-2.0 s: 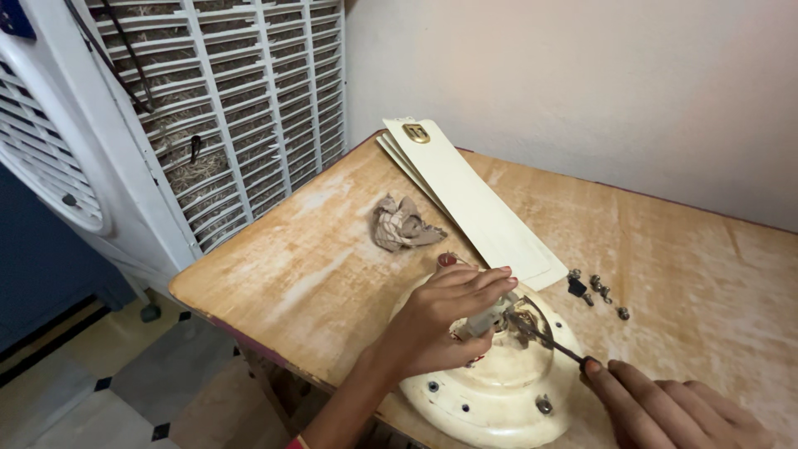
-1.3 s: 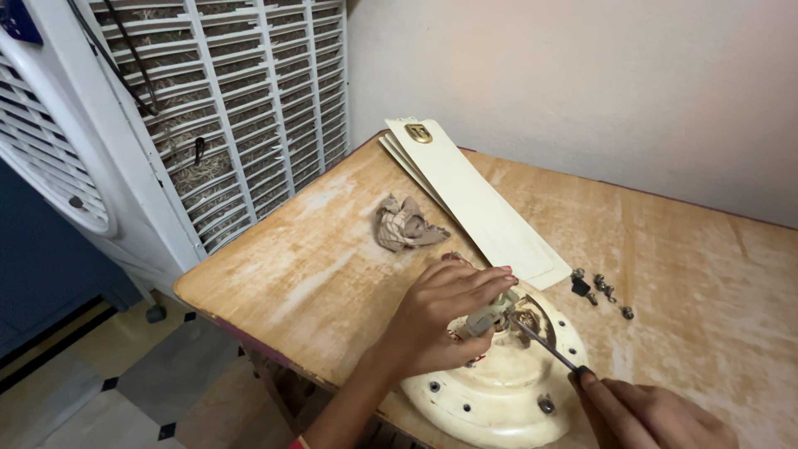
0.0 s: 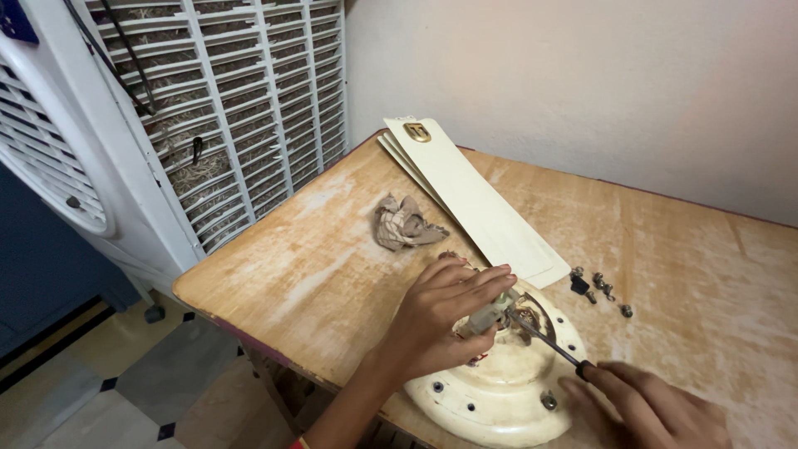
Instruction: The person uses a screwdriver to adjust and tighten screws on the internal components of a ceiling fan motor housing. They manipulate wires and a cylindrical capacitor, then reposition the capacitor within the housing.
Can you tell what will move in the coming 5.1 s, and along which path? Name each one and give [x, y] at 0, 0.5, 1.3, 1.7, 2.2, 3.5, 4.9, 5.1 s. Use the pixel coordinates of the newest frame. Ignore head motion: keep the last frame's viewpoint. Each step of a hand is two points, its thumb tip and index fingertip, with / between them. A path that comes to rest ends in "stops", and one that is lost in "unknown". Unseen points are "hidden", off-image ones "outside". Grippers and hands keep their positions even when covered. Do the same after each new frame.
right hand: [581, 388]/[599, 370] [595, 396]/[595, 370] [589, 401]/[593, 382] [580, 390]/[601, 368] [585, 386]/[600, 363] [565, 387]/[592, 380] [592, 395]/[595, 363] [579, 377]/[598, 354]

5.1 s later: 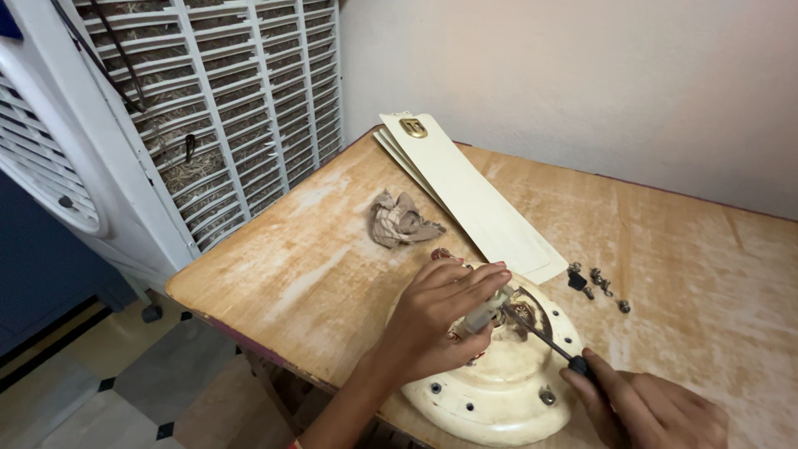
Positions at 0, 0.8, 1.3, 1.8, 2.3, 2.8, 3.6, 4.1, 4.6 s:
black-handled screwdriver: [577, 364] [572, 367] [569, 365] [569, 370] [563, 366] [567, 364] [599, 343] [595, 343] [612, 368]
left hand: [484, 325]/[504, 274] [483, 325]/[504, 273] [492, 328]/[507, 272] [490, 327]/[508, 273] [490, 327]/[507, 272] [491, 326]/[508, 272] [496, 355]/[500, 273] [487, 318]/[506, 275] [500, 322]/[499, 269]
right hand: [576, 374]/[595, 351] [589, 392]/[583, 362] [596, 385]/[581, 360] [572, 375]/[583, 357] [572, 378]/[582, 355] [574, 378]/[587, 357] [591, 349]/[608, 329] [587, 351]/[605, 331] [592, 363]/[608, 357]

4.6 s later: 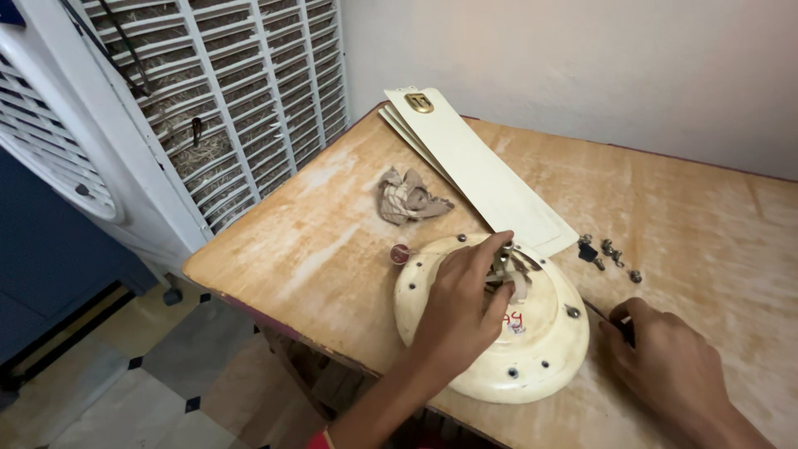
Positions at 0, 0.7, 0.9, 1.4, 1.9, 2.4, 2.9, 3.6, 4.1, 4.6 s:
black-handled screwdriver: [625, 331] [643, 345] stops
silver cylindrical capacitor with wires: [400, 256] hidden hidden hidden [475, 402] [490, 387] [507, 379] [568, 362] [570, 369] [559, 361]
left hand: [509, 289]/[508, 236] [430, 272]/[439, 246] [431, 272]/[437, 262] [457, 330]/[449, 314] [519, 326]/[519, 307] [516, 322]/[515, 285] [496, 299]/[488, 252] [502, 270]/[492, 234] [522, 266]/[521, 245] [499, 257]/[506, 247]
right hand: [604, 329]/[620, 323] [577, 321]/[587, 302] [494, 318]/[497, 284] [501, 309]/[491, 291] [529, 293]/[522, 274] [527, 294]/[514, 279] [529, 280]/[518, 270] [543, 272]/[529, 258] [546, 274]/[537, 259] [535, 273]/[530, 254]

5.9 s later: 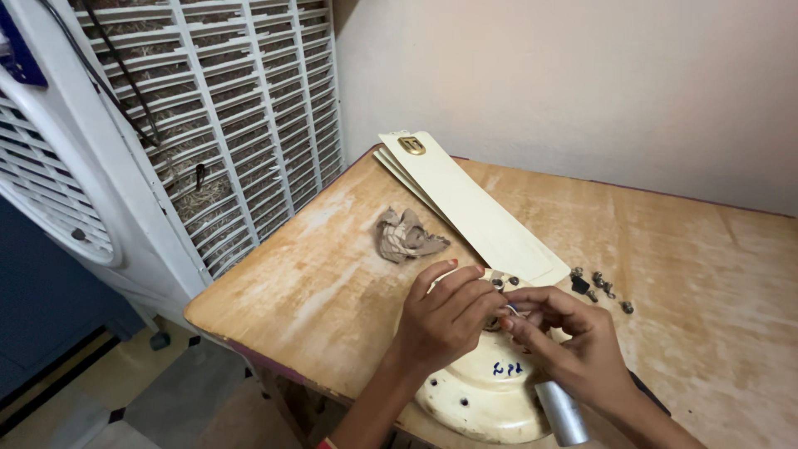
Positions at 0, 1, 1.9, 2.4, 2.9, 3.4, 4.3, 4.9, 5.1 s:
silver cylindrical capacitor with wires: [561, 412] [560, 402] [563, 392] [545, 397] [552, 390] stops
left hand: [493, 299]/[496, 296] [497, 305]/[500, 296] [501, 313]/[520, 302] [498, 305]/[505, 308] [520, 322]/[506, 290] [498, 298]/[490, 294] [508, 305]/[492, 300] stops
right hand: [513, 324]/[505, 301] [520, 310]/[510, 301] [516, 311]/[502, 316] [506, 317]/[501, 306] [517, 309]/[508, 304] [509, 309]/[505, 302] stops

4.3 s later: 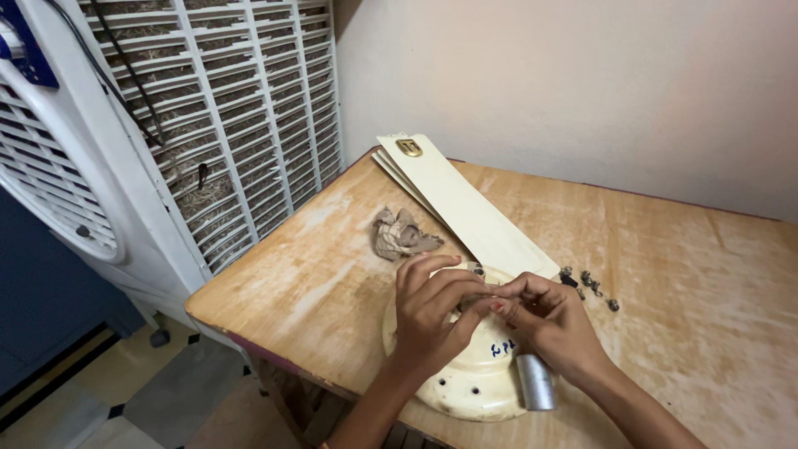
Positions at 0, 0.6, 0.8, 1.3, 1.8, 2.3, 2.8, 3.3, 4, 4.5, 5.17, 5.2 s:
left hand: [496, 300]/[482, 295] [491, 295]/[486, 289] [490, 299]/[484, 290] [482, 294]/[492, 295] [492, 290]/[490, 289] [474, 293]/[492, 294] [497, 298]/[490, 275] [491, 295]/[488, 291] [501, 299]/[492, 289] [493, 291]/[489, 290] [468, 297]/[463, 275] [469, 297]/[464, 275]

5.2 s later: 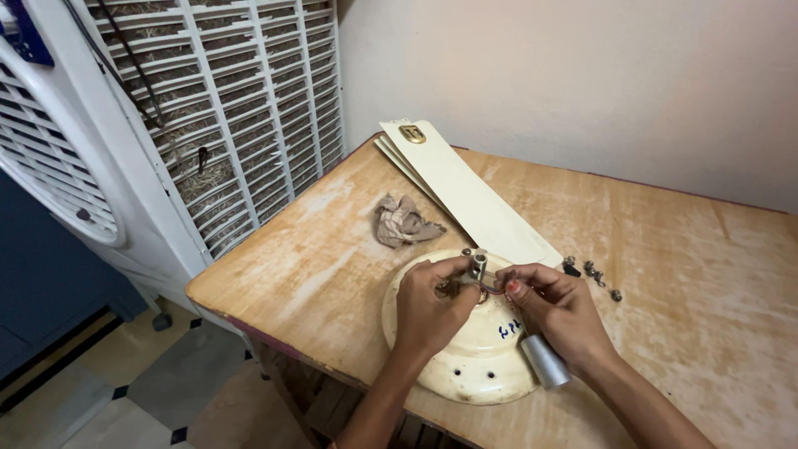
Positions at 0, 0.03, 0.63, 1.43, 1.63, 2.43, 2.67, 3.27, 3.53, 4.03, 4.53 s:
silver cylindrical capacitor with wires: [545, 362] [545, 362] [543, 370] [531, 375] [528, 378] [531, 375] [532, 375] [543, 356] [547, 349] [555, 336] [549, 339]
left hand: [472, 285]/[468, 263] [473, 286]/[468, 264] [485, 293]/[474, 273] [492, 301]/[457, 276] [488, 303]/[455, 281] [469, 294]/[472, 256] [478, 296]/[468, 261] [480, 298]/[471, 265] [483, 298]/[470, 266] [474, 282]/[471, 268] [480, 281]/[470, 266]
right hand: [511, 287]/[499, 281] [511, 287]/[499, 282] [513, 288]/[506, 286] [504, 300]/[500, 272] [505, 309]/[500, 272] [506, 302]/[500, 272] [506, 300]/[500, 270] [516, 299]/[498, 259] [512, 288]/[496, 260] [505, 274]/[496, 264] [504, 280]/[498, 245]

